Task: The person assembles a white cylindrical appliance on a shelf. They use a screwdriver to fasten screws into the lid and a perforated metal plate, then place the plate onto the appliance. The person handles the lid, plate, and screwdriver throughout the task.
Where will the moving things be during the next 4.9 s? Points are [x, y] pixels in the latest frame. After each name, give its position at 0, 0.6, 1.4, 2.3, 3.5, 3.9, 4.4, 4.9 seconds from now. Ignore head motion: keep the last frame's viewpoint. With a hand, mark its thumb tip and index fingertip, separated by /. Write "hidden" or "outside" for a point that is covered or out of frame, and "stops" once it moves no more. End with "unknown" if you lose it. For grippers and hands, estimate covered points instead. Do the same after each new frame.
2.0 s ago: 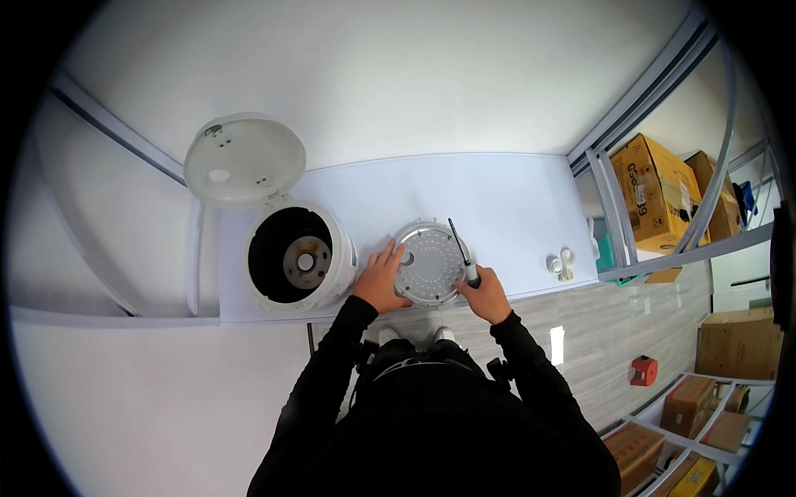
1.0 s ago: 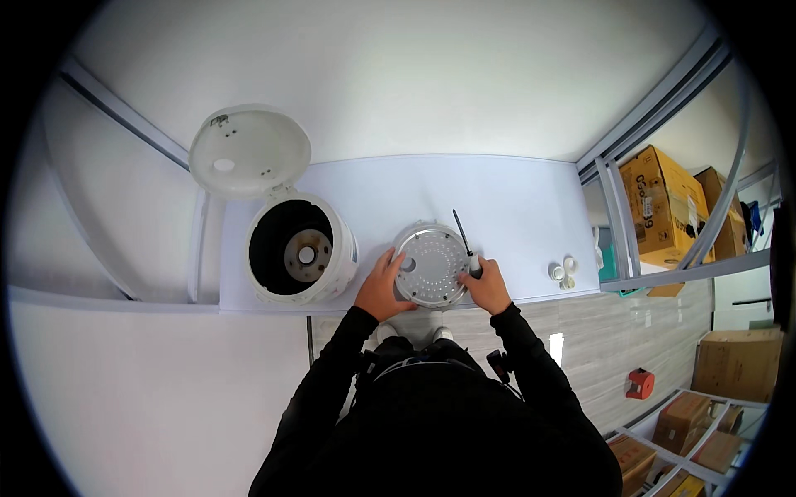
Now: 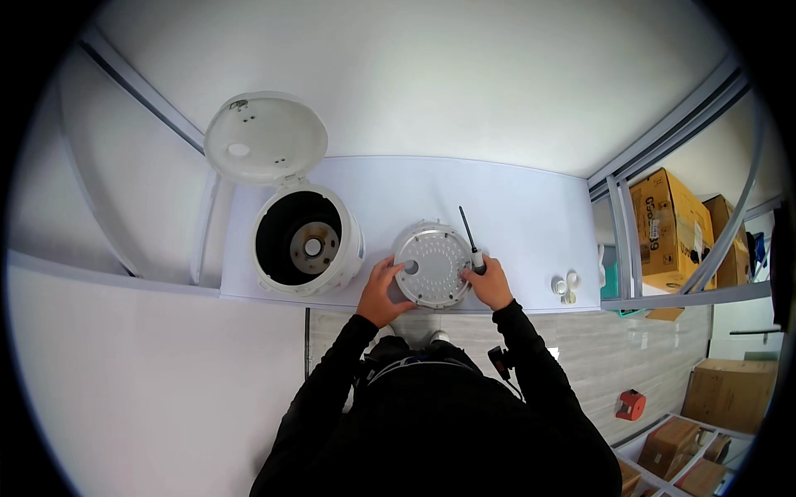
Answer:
grey-handled screwdriver: [475, 252] [470, 255] [492, 263] [506, 288] [496, 303] [494, 308] [492, 322] [486, 311]
left hand: [412, 306]/[404, 264] [417, 306]/[397, 259] [446, 292]/[448, 288] [447, 262]/[448, 257] [445, 262]/[447, 261] [435, 272]/[437, 268] [450, 305]/[459, 288] [447, 302]/[459, 290]
right hand: [463, 273]/[468, 264] [463, 274]/[471, 251] [483, 279]/[488, 267] [511, 300]/[506, 281] [501, 319]/[503, 298] [517, 327]/[527, 311] [493, 324]/[522, 310] [486, 312]/[510, 299]

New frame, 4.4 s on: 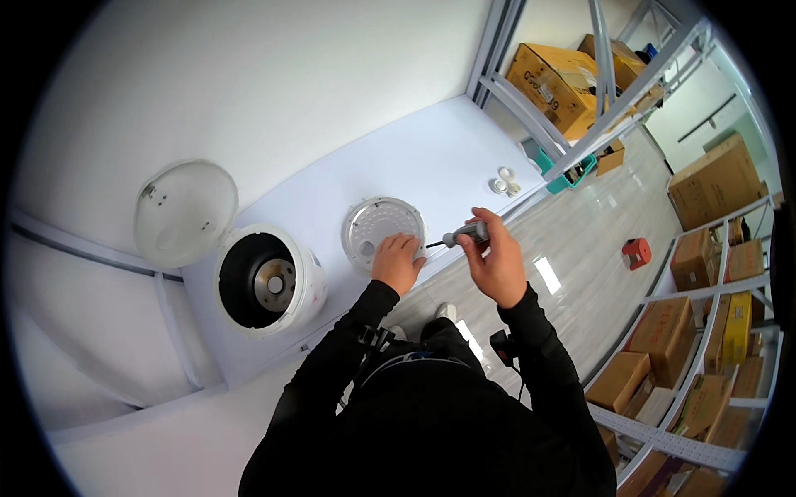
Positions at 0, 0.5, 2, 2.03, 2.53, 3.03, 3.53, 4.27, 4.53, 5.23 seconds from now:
grey-handled screwdriver: [458, 237] [448, 235] [426, 232] [425, 232] [426, 235] [426, 231] [443, 211] [456, 163] [456, 160] [456, 156]
left hand: [420, 261]/[418, 241] [417, 261]/[419, 245] [416, 263]/[419, 247] [416, 262]/[419, 247] [418, 261]/[420, 248] [417, 262]/[420, 247] [415, 256]/[414, 244] [394, 216]/[392, 218] [382, 209]/[383, 208] [381, 196]/[385, 194]
right hand: [460, 238]/[475, 211] [449, 236]/[460, 212] [421, 224]/[432, 216] [423, 224]/[435, 217] [424, 227]/[436, 214] [428, 229]/[432, 214] [455, 212]/[452, 195] [474, 160]/[472, 144] [481, 152]/[480, 137] [486, 153]/[486, 138]

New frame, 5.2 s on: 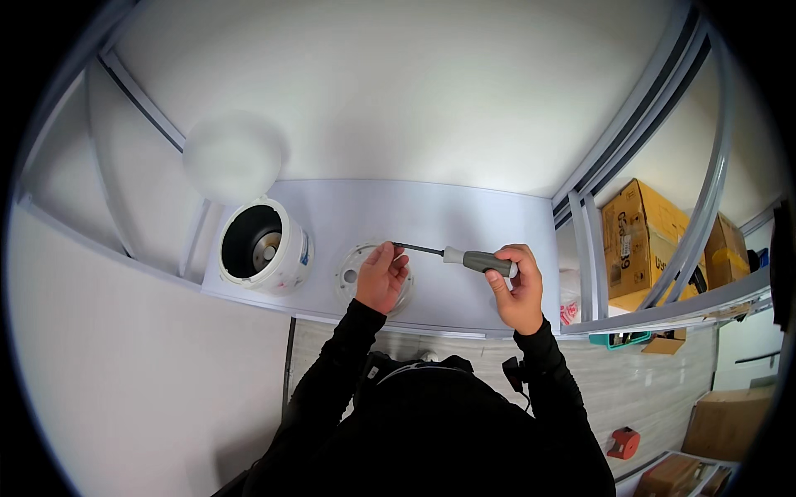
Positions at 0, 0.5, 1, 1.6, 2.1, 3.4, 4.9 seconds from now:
grey-handled screwdriver: [455, 256] [461, 259] [469, 262] [433, 271] [416, 270] [409, 277] [408, 270]
left hand: [385, 246]/[391, 246] [389, 243]/[396, 246] [403, 250]/[405, 249] [406, 290]/[403, 278] [409, 294]/[407, 281] [411, 296]/[414, 274] [411, 296]/[415, 274]
right hand: [487, 271]/[498, 256] [494, 275]/[502, 259] [501, 265]/[505, 257] [446, 272]/[442, 262] [427, 273]/[423, 260] [417, 287]/[417, 277] [414, 262]/[433, 253]

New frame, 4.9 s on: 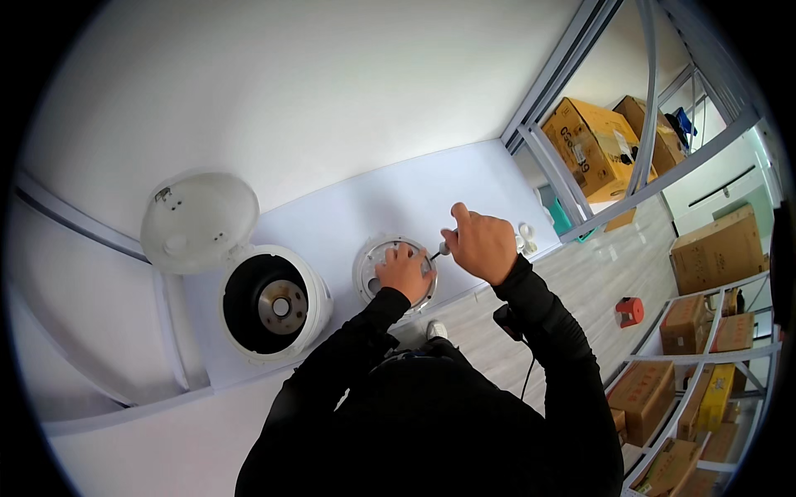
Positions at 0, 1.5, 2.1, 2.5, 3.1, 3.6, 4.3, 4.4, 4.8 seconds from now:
grey-handled screwdriver: [444, 248] [446, 246] [444, 247] [446, 243] [461, 240] [481, 253] [540, 249] [546, 248] [552, 246]
left hand: [431, 275]/[422, 254] [431, 276]/[421, 256] [431, 276]/[422, 255] [431, 276]/[422, 254] [398, 251]/[393, 242] [401, 244]/[398, 241] [459, 243]/[461, 240] [465, 242]/[468, 240] [475, 241]/[479, 242]
right hand: [446, 239]/[461, 223] [448, 237]/[459, 218] [443, 242]/[456, 225] [447, 243]/[452, 225] [471, 244]/[478, 231] [494, 258]/[501, 245] [562, 256]/[566, 243] [568, 255]/[572, 242] [573, 253]/[575, 239]

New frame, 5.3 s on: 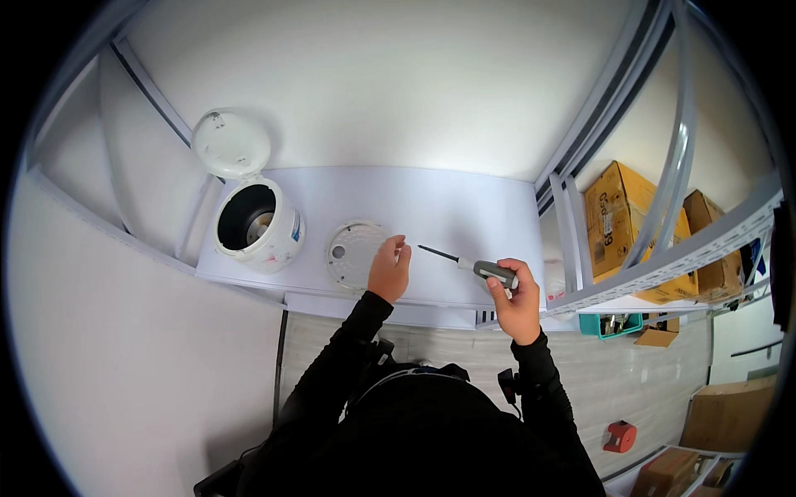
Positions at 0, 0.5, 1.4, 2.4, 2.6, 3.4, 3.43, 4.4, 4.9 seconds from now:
grey-handled screwdriver: [468, 263] [417, 230] [390, 216] [373, 199] [378, 205] [382, 210] [382, 210] [374, 204] [380, 197]
left hand: [408, 249]/[404, 241] [391, 263]/[385, 242] [391, 270]/[389, 243] [390, 273]/[391, 246] [391, 273]/[393, 247] [384, 274]/[390, 247] [384, 274]/[390, 247] [386, 274]/[391, 247] [383, 268]/[386, 248]
right hand: [489, 280]/[499, 265] [432, 244]/[441, 229] [400, 220]/[406, 207] [371, 191]/[386, 179] [385, 197]/[397, 188] [398, 208]/[403, 196] [399, 209]/[403, 196] [375, 201]/[384, 189] [389, 190]/[396, 182]

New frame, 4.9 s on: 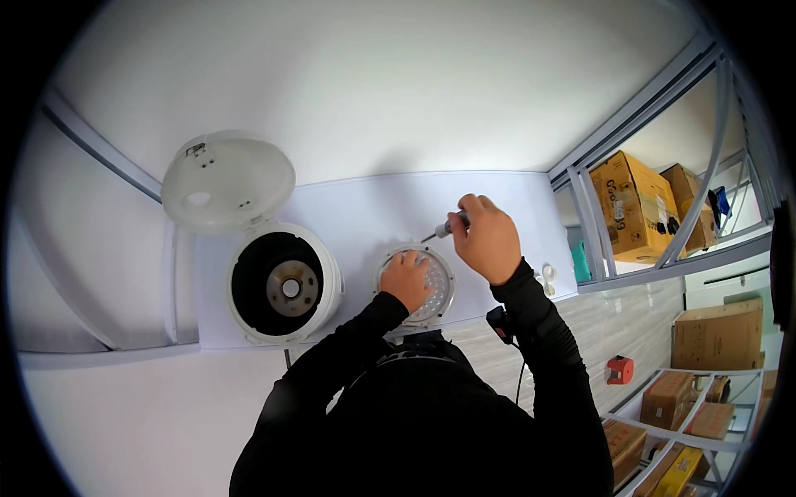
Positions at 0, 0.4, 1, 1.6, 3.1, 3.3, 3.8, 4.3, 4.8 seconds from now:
grey-handled screwdriver: [446, 227] [458, 227] [468, 253] [499, 268] [557, 362] [533, 364] [519, 354] [496, 322] [457, 293]
left hand: [428, 288]/[424, 266] [392, 262]/[392, 258] [396, 257]/[393, 253] [427, 254]/[428, 254] [494, 342]/[499, 339] [469, 344]/[476, 340] [453, 345]/[454, 343] [408, 307]/[421, 305] [362, 261]/[378, 262]
right hand: [455, 218]/[463, 209] [479, 218]/[487, 212] [491, 246]/[497, 240] [535, 267]/[536, 263] [582, 368]/[584, 356] [554, 377]/[555, 359] [545, 362]/[542, 346] [533, 326]/[524, 313] [492, 315]/[495, 296]

